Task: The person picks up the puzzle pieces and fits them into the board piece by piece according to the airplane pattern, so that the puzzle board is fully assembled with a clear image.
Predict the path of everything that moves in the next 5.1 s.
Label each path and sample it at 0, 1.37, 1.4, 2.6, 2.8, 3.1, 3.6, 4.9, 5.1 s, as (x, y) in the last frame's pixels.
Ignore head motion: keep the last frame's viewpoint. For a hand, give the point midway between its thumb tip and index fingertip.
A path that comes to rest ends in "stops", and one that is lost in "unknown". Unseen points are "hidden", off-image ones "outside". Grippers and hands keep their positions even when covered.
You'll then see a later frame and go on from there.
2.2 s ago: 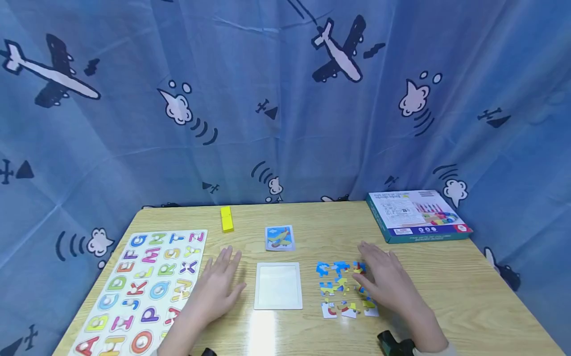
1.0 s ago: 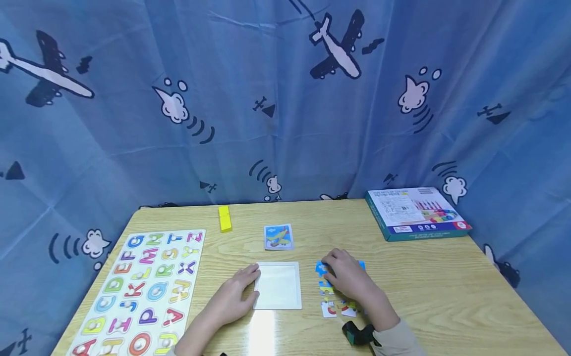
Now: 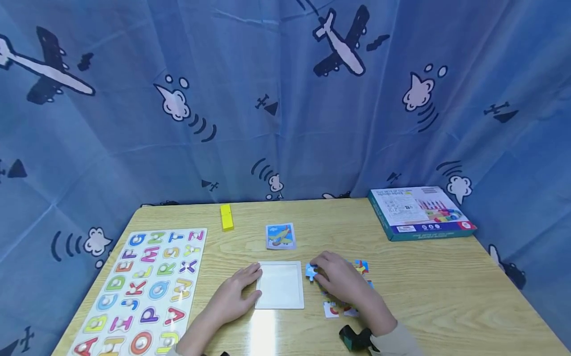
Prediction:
blue corner puzzle piece with cloud: (311, 271) (266, 271) stops
right hand: (321, 270) (277, 267) (277, 267) (278, 266) (284, 263) (302, 255) (346, 254) stops

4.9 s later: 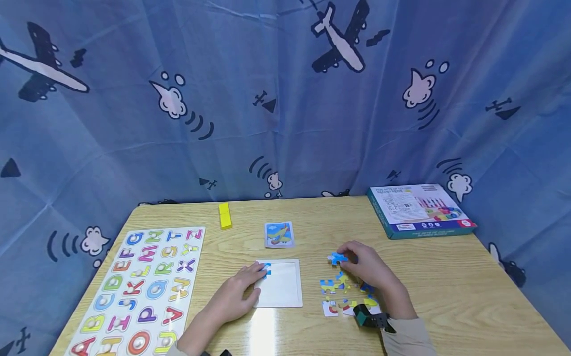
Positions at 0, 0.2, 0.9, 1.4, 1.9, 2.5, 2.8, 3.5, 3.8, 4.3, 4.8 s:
blue sky edge puzzle piece: (337, 258) (334, 257) (311, 259) (284, 267) (277, 267) stops
right hand: (348, 257) (344, 255) (319, 258) (294, 265) (286, 265) (287, 267) (287, 267) (286, 267) (294, 259) (329, 251) (360, 253)

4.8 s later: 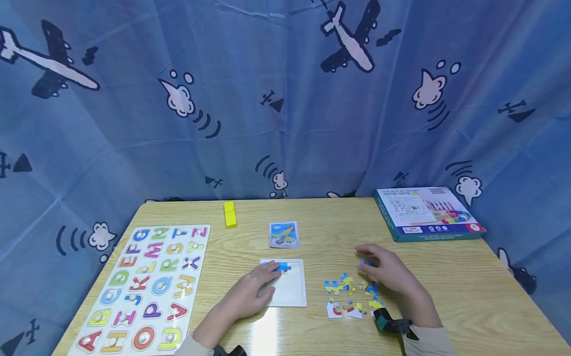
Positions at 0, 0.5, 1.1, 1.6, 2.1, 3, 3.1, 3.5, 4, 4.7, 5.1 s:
puzzle piece with red airplane tail: (366, 264) (366, 266) (366, 265) (352, 263) (327, 266) (296, 269) stops
right hand: (366, 255) (376, 263) (375, 264) (360, 260) (335, 264) (305, 268) stops

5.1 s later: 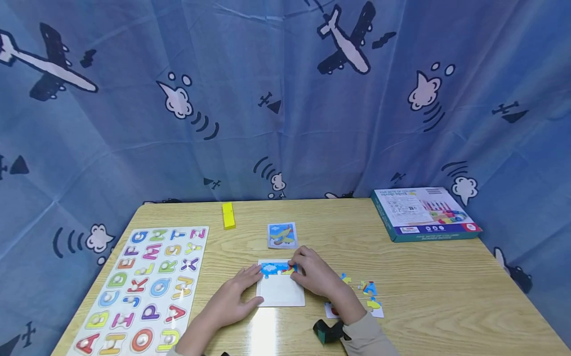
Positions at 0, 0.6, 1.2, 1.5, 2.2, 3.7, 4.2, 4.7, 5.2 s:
blue and yellow notched puzzle piece: (329, 286) (329, 286) (330, 286) (330, 285) (319, 282) (268, 283) stops
right hand: (300, 269) (330, 272) (340, 286) (340, 284) (328, 280) (279, 279) stops

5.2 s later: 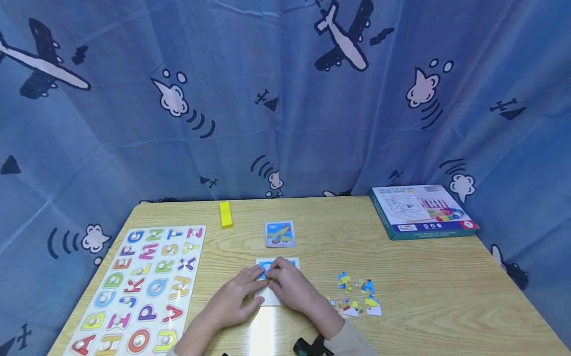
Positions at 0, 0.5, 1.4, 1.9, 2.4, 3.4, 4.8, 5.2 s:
yellow and blue airplane body puzzle piece: (344, 281) (344, 281) (344, 281) (344, 281) (342, 279) (332, 276) (279, 279) (277, 280)
right hand: (277, 277) (283, 272) (345, 266) (356, 278) (354, 281) (344, 274) (290, 274) (288, 276)

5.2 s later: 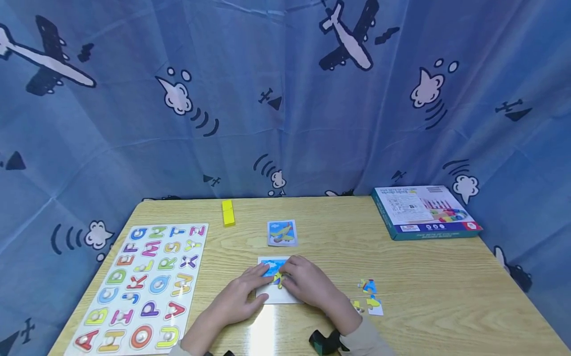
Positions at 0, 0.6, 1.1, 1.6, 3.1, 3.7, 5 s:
blue puzzle piece with yellow tab: (369, 286) (369, 286) (369, 286) (369, 286) (368, 286) (368, 285) (324, 279)
right hand: (290, 275) (290, 276) (291, 278) (292, 278) (378, 280) (378, 283) (334, 277)

